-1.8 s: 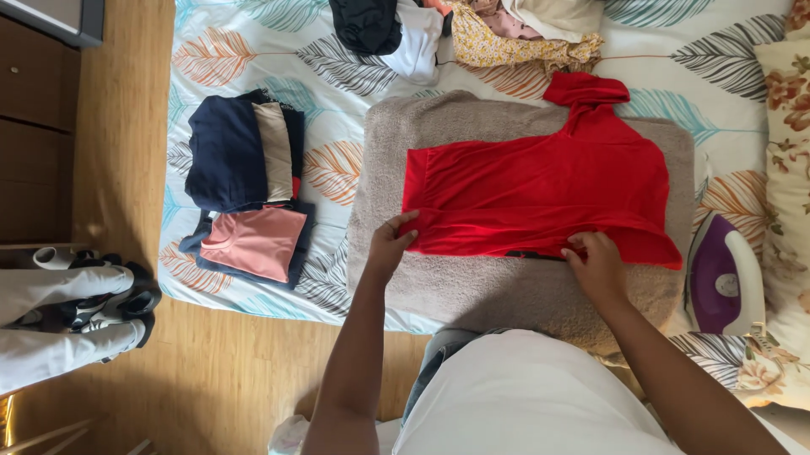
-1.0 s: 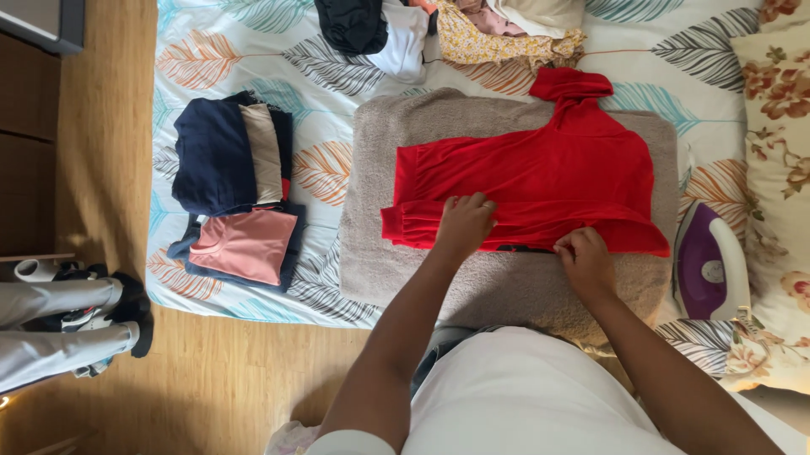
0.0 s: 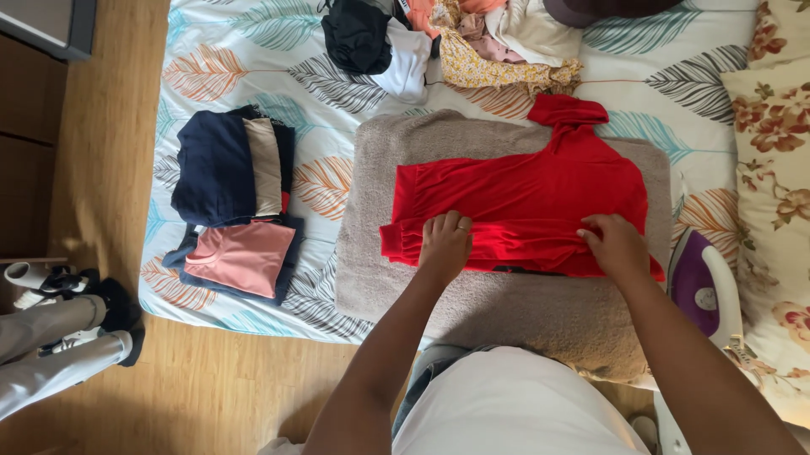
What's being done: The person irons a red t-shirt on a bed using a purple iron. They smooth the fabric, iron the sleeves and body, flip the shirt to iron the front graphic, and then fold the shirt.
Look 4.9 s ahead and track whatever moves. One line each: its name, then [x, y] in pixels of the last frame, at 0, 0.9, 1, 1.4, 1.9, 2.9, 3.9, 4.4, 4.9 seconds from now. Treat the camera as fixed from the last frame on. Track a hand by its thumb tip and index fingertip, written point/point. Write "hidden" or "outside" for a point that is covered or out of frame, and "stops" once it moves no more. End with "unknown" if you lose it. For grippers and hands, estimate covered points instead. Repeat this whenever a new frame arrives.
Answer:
left hand: [469, 238]/[464, 226] [508, 277]/[505, 261] [516, 277]/[512, 264] [510, 237]/[508, 245] [510, 241]/[494, 239] [534, 299]/[536, 276] [534, 298]/[537, 270] [540, 286]/[536, 261] [536, 296]/[537, 268]
right hand: [584, 232]/[584, 222] [587, 227]/[587, 226] [589, 222]/[589, 222] [593, 221]/[590, 224] [576, 229]/[574, 226] [585, 218]/[581, 215] [571, 220]/[571, 217] [571, 221]/[568, 218] [576, 214]/[576, 212]

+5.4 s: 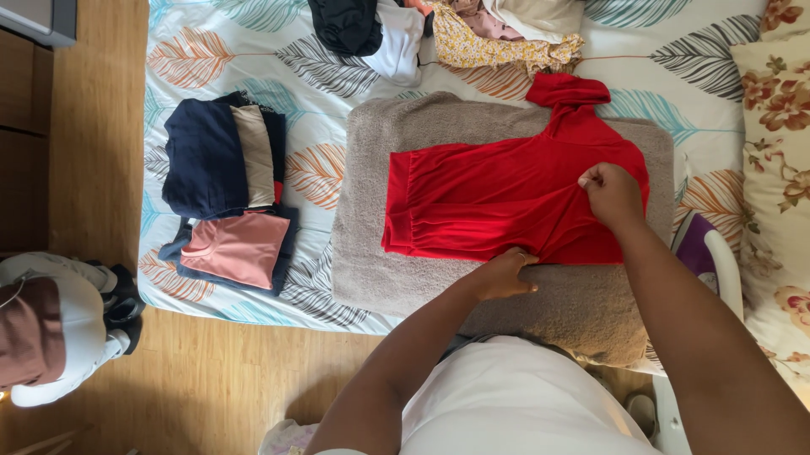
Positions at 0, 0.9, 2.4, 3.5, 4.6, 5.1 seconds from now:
red t-shirt: [528, 197] [527, 195] [514, 193] [516, 190] [517, 183] [523, 187]
left hand: [535, 288]/[535, 259] [469, 214]/[467, 201] [502, 207]/[501, 197] [492, 175]/[486, 176] [495, 187]/[487, 175] [502, 189]/[493, 175]
right hand: [583, 183]/[582, 183] [536, 238]/[546, 229] [535, 249]/[540, 247] [539, 253]/[540, 253] unknown

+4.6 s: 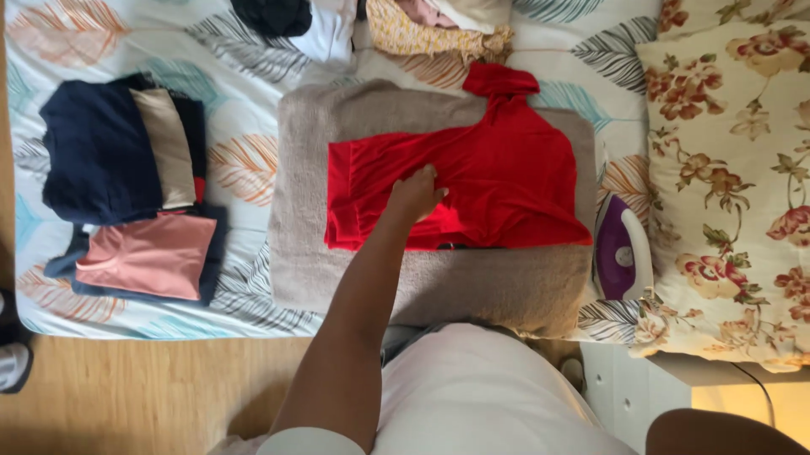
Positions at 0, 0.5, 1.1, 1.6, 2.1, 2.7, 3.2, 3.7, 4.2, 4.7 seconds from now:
left hand: [441, 190]/[432, 177] [448, 192]/[439, 177] [444, 193]/[440, 185] [449, 185]/[449, 181] [447, 186]/[448, 182] [465, 213]/[459, 206] [455, 202]/[451, 199] [451, 205]/[432, 191] [434, 219]/[427, 217] [418, 199]/[410, 185]

